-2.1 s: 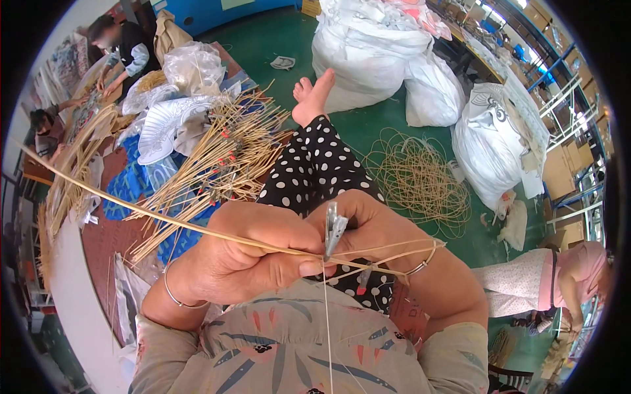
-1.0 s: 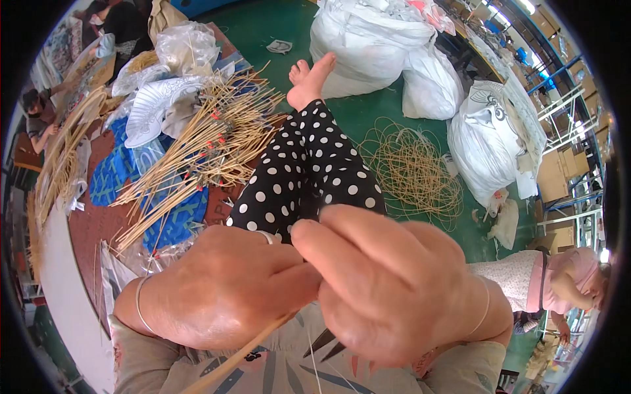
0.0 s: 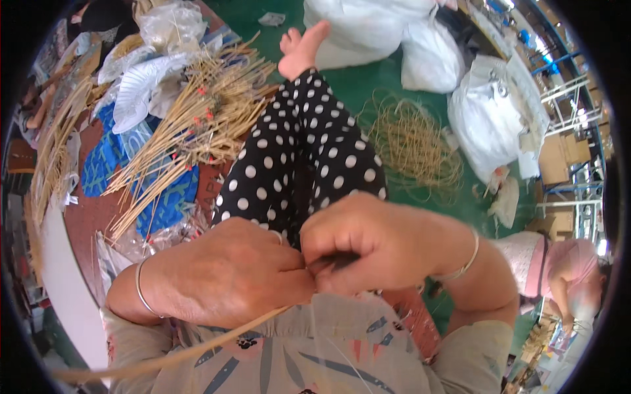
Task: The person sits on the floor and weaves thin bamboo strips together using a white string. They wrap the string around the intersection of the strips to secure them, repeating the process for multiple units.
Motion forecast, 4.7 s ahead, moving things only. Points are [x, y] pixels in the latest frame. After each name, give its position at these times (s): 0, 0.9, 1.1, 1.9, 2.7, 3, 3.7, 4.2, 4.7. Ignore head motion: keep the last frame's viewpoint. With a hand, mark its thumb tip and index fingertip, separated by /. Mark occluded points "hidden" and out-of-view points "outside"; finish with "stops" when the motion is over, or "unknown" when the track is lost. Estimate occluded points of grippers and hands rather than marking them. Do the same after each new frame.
bamboo strip frame: [286, 308] [314, 275] [301, 247] hidden [312, 305] [294, 151] [300, 315] [294, 179] [283, 160]
silver metal clip: hidden [331, 263] [319, 229] hidden [280, 320] [286, 142] [271, 347] [272, 171] [253, 142]
red-tipped metal clip: hidden hidden hidden hidden hidden hidden [388, 203] [369, 142] [356, 105]
black thread snips: [338, 262] [376, 166] [383, 147] hidden [396, 349] [335, 178] [336, 204] [337, 226] [341, 216]
white string: [330, 340] [315, 334] [309, 318] hidden [334, 330] [302, 268] [320, 335] [306, 286] [282, 270]
left hand: [287, 299]/[293, 288] [295, 277]/[303, 268] [290, 258]/[292, 248] [81, 195]/[83, 184] [289, 319]/[289, 317] [281, 176]/[288, 166] [289, 325]/[270, 313] [285, 204]/[286, 194] [286, 194]/[275, 167]
right hand: [327, 286]/[324, 272] [294, 253]/[292, 253] [355, 171]/[351, 177] outside/[440, 393] [315, 292]/[331, 280] [296, 175]/[303, 174] [317, 363]/[339, 344] [300, 194]/[303, 191] [305, 230]/[330, 187]

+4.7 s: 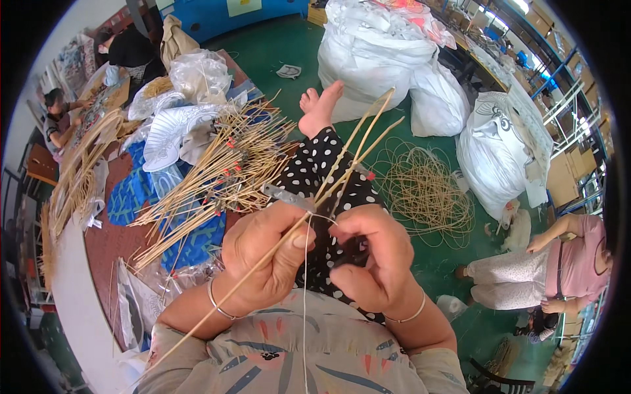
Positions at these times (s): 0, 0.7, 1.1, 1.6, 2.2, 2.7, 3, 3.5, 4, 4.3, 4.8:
bamboo strip frame: [312, 212] [326, 217] [285, 199] [282, 215] [305, 237] [282, 247] [279, 249] [263, 252] [273, 270] [275, 277] [287, 242]
silver metal clip: [290, 198] [303, 201] [261, 185] [256, 202] [292, 232] [273, 246] [268, 249] [244, 254] hidden hidden hidden
red-tipped metal clip: [362, 171] [375, 184] [346, 190] [349, 199] [354, 211] [316, 219] [309, 219] [295, 225] [305, 240] [312, 245] [317, 239]
black thread snips: [353, 251] [349, 229] [377, 231] [379, 207] [380, 210] [338, 212] [328, 211] [330, 221] [331, 232] [336, 236] [350, 233]
white string: [305, 300] [328, 300] hidden hidden hidden hidden [312, 355] [312, 355] [312, 355] hidden hidden
left hand: [314, 235]/[306, 217] [326, 243]/[317, 222] [261, 213]/[274, 200] [266, 235]/[278, 210] [282, 225]/[271, 223] [262, 242]/[255, 244] [258, 248]/[251, 247] [230, 253]/[228, 254] [215, 266]/[209, 259] [230, 259]/[225, 248] [299, 261]/[300, 239]
right hand: [326, 263]/[344, 231] [328, 235]/[347, 212] [375, 205]/[371, 183] [360, 206]/[349, 195] [361, 212]/[357, 209] [324, 220]/[324, 221] [315, 217]/[317, 223] [304, 224]/[305, 229] [313, 244]/[313, 237] [318, 250]/[317, 239] [326, 247]/[328, 235]

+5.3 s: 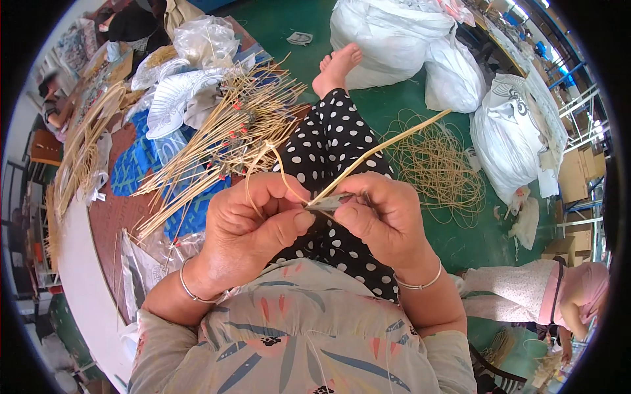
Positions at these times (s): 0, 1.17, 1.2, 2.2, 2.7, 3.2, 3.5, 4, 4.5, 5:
bamboo strip frame: [299, 205] [296, 191] [299, 191] [311, 190] [313, 177] [306, 172] [294, 185] stops
red-tipped metal clip: [326, 204] [334, 193] [337, 194] [341, 194] [369, 171] [369, 179] [360, 188] [354, 188] [351, 192] [347, 193]
black thread snips: [365, 201] [380, 200] [381, 201] [374, 203] [401, 186] [399, 198] [389, 207] [383, 205] [380, 209] hidden
left hand: [305, 223]/[310, 195] [299, 204]/[301, 182] [301, 205]/[303, 184] [314, 206]/[316, 189] [295, 219]/[277, 197] [340, 205]/[343, 166] [337, 194]/[343, 181] [338, 188]/[342, 184] [337, 188]/[337, 186] [332, 189]/[336, 188]
right hand: [334, 215]/[341, 201] [348, 215]/[348, 192] [347, 218]/[348, 191] [345, 210]/[357, 199] [374, 187]/[369, 176] [379, 195]/[361, 175] [365, 206]/[352, 185] [348, 208]/[348, 189] [347, 209]/[353, 206] [345, 209]/[345, 208]

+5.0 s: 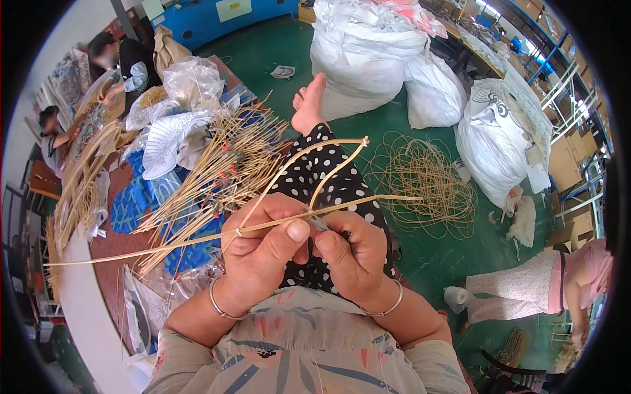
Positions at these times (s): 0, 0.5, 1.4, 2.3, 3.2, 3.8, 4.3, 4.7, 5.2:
bamboo strip frame: [268, 224] [267, 223] [269, 225] [285, 248] hidden hidden hidden [330, 294] [305, 275]
red-tipped metal clip: [317, 224] [317, 224] [317, 227] [321, 284] hidden hidden hidden hidden hidden
black thread snips: hidden hidden hidden [425, 213] hidden hidden hidden [430, 256] [379, 250]
white string: hidden hidden hidden hidden hidden hidden hidden [379, 324] [357, 335]
left hand: [298, 222]/[304, 221] [296, 221]/[305, 218] [300, 223]/[303, 214] [315, 281]/[321, 270] [310, 385]/[348, 352] outside/[348, 362] [317, 380]/[346, 354] [349, 320]/[369, 289] [345, 296]/[364, 266]
right hand: [316, 238]/[318, 237] [311, 241]/[320, 234] [308, 245]/[318, 237] [397, 228]/[394, 226] [433, 376]/[382, 375] [484, 381]/[412, 390] [467, 384]/[411, 383] [380, 276]/[384, 258] [342, 272]/[342, 263]

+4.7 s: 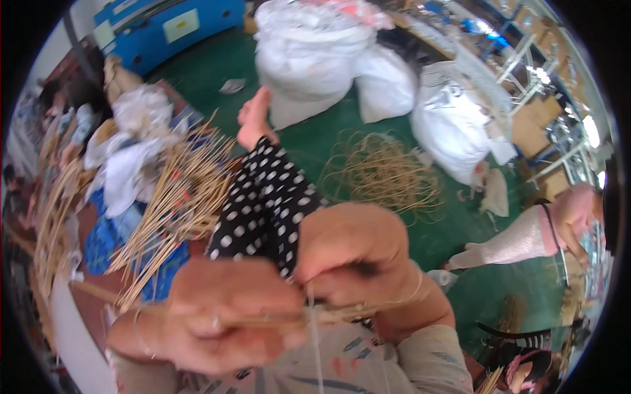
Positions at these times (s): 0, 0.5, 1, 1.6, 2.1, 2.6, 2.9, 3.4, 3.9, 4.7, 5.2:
bamboo strip frame: [261, 320] [234, 305] [221, 305] [208, 306] [185, 304] [191, 304] [199, 304] [225, 281] [240, 291] [238, 272] [238, 276]
red-tipped metal clip: hidden hidden hidden hidden [238, 285] [247, 287] [257, 291] hidden hidden [273, 302] [275, 297]
black thread snips: [361, 269] [316, 264] [313, 248] [316, 264] [312, 272] [327, 290] [299, 286] [324, 307] [329, 302] [309, 258] [300, 238]
white string: [317, 345] [305, 354] [295, 344] [278, 340] [264, 339] [267, 343] [273, 344] [282, 329] [283, 334] [295, 342] [296, 347]
left hand: [288, 342]/[299, 311] [278, 319]/[289, 289] [268, 306]/[269, 277] [254, 300]/[248, 270] [233, 300]/[224, 273] [241, 301]/[231, 267] [248, 300]/[240, 268] [263, 276]/[258, 252] [262, 278]/[268, 272] [276, 292]/[272, 281] [272, 289]/[273, 275]
right hand: [309, 296]/[307, 279] [282, 292]/[282, 283] [270, 279]/[265, 267] [269, 284]/[255, 269] [279, 293]/[279, 286] [283, 290]/[285, 284] [274, 301]/[276, 289] [279, 294]/[278, 285] [295, 299]/[285, 277] [286, 273]/[283, 269] [277, 264]/[281, 261]

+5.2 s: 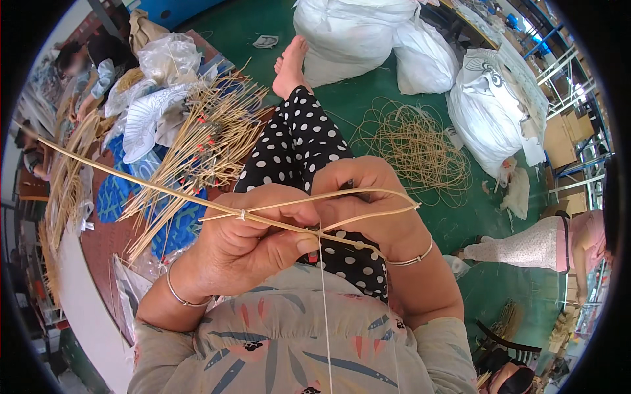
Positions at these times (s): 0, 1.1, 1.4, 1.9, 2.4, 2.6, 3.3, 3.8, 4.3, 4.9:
bamboo strip frame: [271, 223] [202, 202] [134, 214] [44, 218] [235, 238] [229, 331] [238, 284] [243, 189] [268, 328] [242, 228]
red-tipped metal clip: [313, 252] [268, 217] [202, 235] [57, 252] [161, 261] [288, 256] [284, 221] [278, 242] [271, 267] hidden
black thread snips: [348, 187] [372, 253] [379, 274] [399, 276] [433, 277] [411, 275] [359, 267] [322, 238] [325, 235] [327, 232]
white string: [325, 315] [276, 294] [216, 313] [273, 274] [337, 226] [309, 341] [305, 311] [287, 286] [304, 347] [301, 292]
left hand: [309, 242]/[314, 225] [255, 209]/[254, 192] [158, 224]/[170, 205] [48, 252]/[46, 235] [282, 230]/[277, 192] [283, 314]/[268, 279] [286, 251]/[279, 229] [273, 174]/[271, 168] [288, 319]/[260, 288] [269, 204]/[268, 195]
right hand: [317, 214]/[322, 211] [367, 242]/[348, 240] [399, 300]/[345, 306] outside/[446, 377] [461, 304]/[405, 349] [375, 389]/[361, 364] [297, 245]/[310, 234] [286, 242]/[303, 234] [313, 340]/[322, 324] [287, 221]/[296, 215]

